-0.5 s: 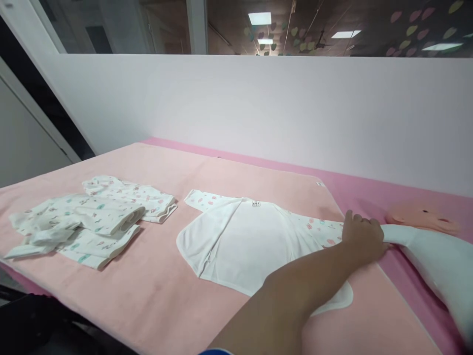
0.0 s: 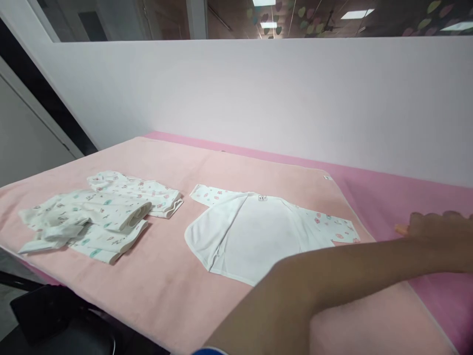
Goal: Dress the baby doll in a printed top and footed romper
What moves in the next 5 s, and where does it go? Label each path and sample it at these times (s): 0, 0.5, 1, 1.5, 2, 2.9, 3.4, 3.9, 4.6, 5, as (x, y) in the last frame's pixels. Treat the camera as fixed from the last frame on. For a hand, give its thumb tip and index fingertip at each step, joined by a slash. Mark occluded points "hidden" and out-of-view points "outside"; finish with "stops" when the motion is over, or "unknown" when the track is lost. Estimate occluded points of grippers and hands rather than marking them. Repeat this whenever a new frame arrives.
white baby top with pink prints: (259, 238) (259, 238) (259, 238) (259, 238) (255, 239) (248, 241) (247, 243) (247, 242) (276, 254) (278, 252)
baby doll with white cloth body: hidden (357, 233) (285, 230) (285, 236) (288, 229) (281, 231) (276, 231) (280, 226) (246, 220) (250, 220)

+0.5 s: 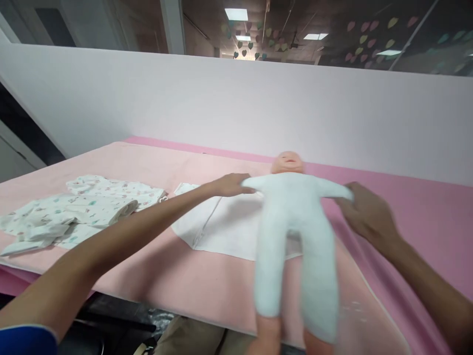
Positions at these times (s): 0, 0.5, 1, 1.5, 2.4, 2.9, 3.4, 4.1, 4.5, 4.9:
white baby top with pink prints: (242, 225) (242, 225) (242, 225) (236, 224) (226, 222) (225, 223) (225, 222) (247, 227) (249, 226) (256, 228)
baby doll with white cloth body: (292, 199) (251, 206) (247, 206) (250, 202) (247, 206) (242, 205) (249, 206) (221, 200) (226, 202) (232, 205)
left hand: (256, 190)/(253, 186) (225, 203)/(223, 197) (214, 172)/(217, 189) unknown
right hand: (343, 193)/(347, 198) (286, 205)/(290, 205) (225, 195)/(222, 186) (233, 189)/(240, 187) (231, 193)/(239, 191) (237, 182)/(236, 183) (269, 200)/(263, 187) (247, 194)/(243, 182) (262, 197)/(259, 195) (275, 213)/(272, 207)

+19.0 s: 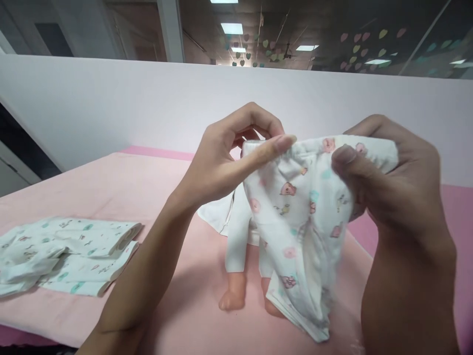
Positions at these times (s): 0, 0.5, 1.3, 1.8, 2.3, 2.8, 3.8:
white baby pants with pink prints: (305, 217) (316, 244) (261, 233) (261, 230) (262, 223) (268, 199) (297, 208)
left hand: (299, 139)/(280, 144) (298, 199)/(267, 190) (286, 144)/(274, 160) (286, 169)/(269, 168) (273, 163)/(264, 169) (265, 167)/(260, 170) (288, 190)/(272, 199)
right hand: (328, 148)/(346, 161) (403, 132)/(381, 167) (277, 239)/(261, 215) (257, 229)/(244, 207) (264, 236)/(251, 214) (280, 200)/(266, 192) (325, 205)/(293, 194)

